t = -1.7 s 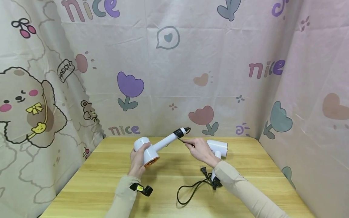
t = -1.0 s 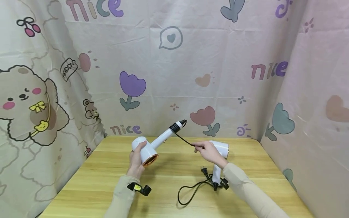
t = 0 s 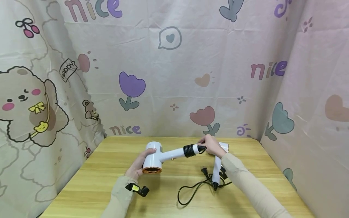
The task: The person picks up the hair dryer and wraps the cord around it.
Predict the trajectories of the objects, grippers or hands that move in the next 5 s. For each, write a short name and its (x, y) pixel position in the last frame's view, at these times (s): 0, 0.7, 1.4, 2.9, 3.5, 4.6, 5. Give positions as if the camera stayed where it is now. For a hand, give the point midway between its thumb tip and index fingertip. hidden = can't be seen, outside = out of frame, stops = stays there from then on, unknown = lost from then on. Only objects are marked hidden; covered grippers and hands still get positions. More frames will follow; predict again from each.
white hair dryer with black cord: (165, 156) (168, 160) (165, 156) (158, 147) (165, 149) (168, 161) (167, 161)
left hand: (152, 152) (155, 151) (152, 148) (142, 146) (151, 148) (158, 152) (155, 151)
right hand: (195, 146) (187, 140) (186, 144) (184, 148) (190, 150) (184, 149) (180, 156)

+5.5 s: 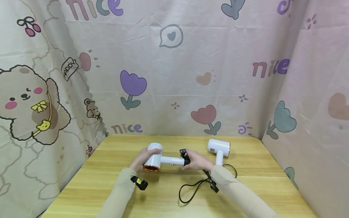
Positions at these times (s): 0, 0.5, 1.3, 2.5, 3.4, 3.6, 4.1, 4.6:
left hand: (154, 150) (152, 152) (150, 155) (149, 154) (159, 150) (165, 150) (182, 158) (190, 162)
right hand: (178, 163) (174, 166) (171, 170) (171, 170) (188, 159) (194, 158) (217, 162) (220, 177)

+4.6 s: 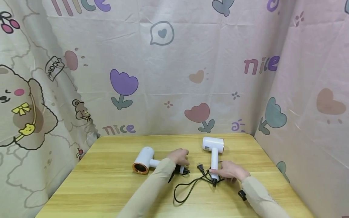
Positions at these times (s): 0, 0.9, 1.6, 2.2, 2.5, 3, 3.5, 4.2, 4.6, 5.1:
white hair dryer with black cord: (215, 153) (215, 152) (204, 153) (187, 145) (183, 143) (174, 145) (171, 142) (169, 142) (162, 139) (164, 141)
left hand: (185, 161) (212, 163) (207, 160) (193, 149) (189, 146) (179, 146) (166, 141) (154, 139) (148, 137) (148, 140)
right hand: (214, 175) (224, 168) (224, 164) (213, 154) (206, 154) (193, 153) (190, 149) (193, 145) (196, 138) (195, 136)

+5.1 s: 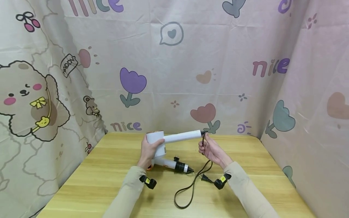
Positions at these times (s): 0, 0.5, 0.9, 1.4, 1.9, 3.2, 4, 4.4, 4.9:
white hair dryer with black cord: (170, 139) (169, 141) (169, 143) (170, 143) (170, 148) (169, 139) (170, 140) (172, 143) (173, 145)
right hand: (201, 135) (196, 138) (192, 140) (190, 142) (191, 148) (194, 134) (196, 138) (198, 143) (197, 150)

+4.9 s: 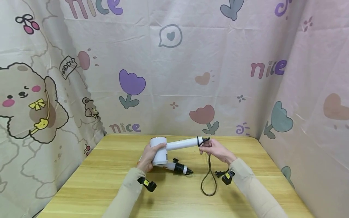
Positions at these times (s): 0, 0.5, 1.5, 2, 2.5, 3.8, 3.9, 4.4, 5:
white hair dryer with black cord: (172, 147) (171, 148) (168, 143) (166, 139) (171, 144) (164, 138) (163, 138) (162, 138) (169, 142)
left hand: (158, 144) (157, 144) (152, 140) (152, 138) (157, 141) (148, 137) (146, 137) (148, 138) (156, 141)
right hand: (197, 151) (196, 147) (192, 139) (191, 141) (200, 143) (192, 138) (191, 140) (194, 147) (200, 149)

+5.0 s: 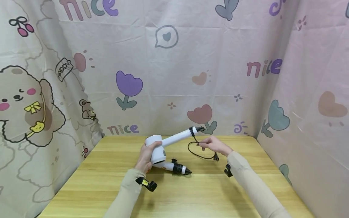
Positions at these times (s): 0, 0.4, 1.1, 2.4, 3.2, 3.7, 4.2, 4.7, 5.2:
white hair dryer with black cord: (167, 142) (161, 139) (169, 144) (168, 148) (167, 142) (167, 143) (161, 138) (164, 139) (170, 147)
left hand: (154, 142) (147, 140) (156, 144) (154, 146) (152, 138) (151, 139) (147, 136) (152, 138) (156, 143)
right hand: (198, 149) (195, 154) (197, 150) (194, 138) (192, 140) (192, 140) (191, 142) (195, 143) (199, 138)

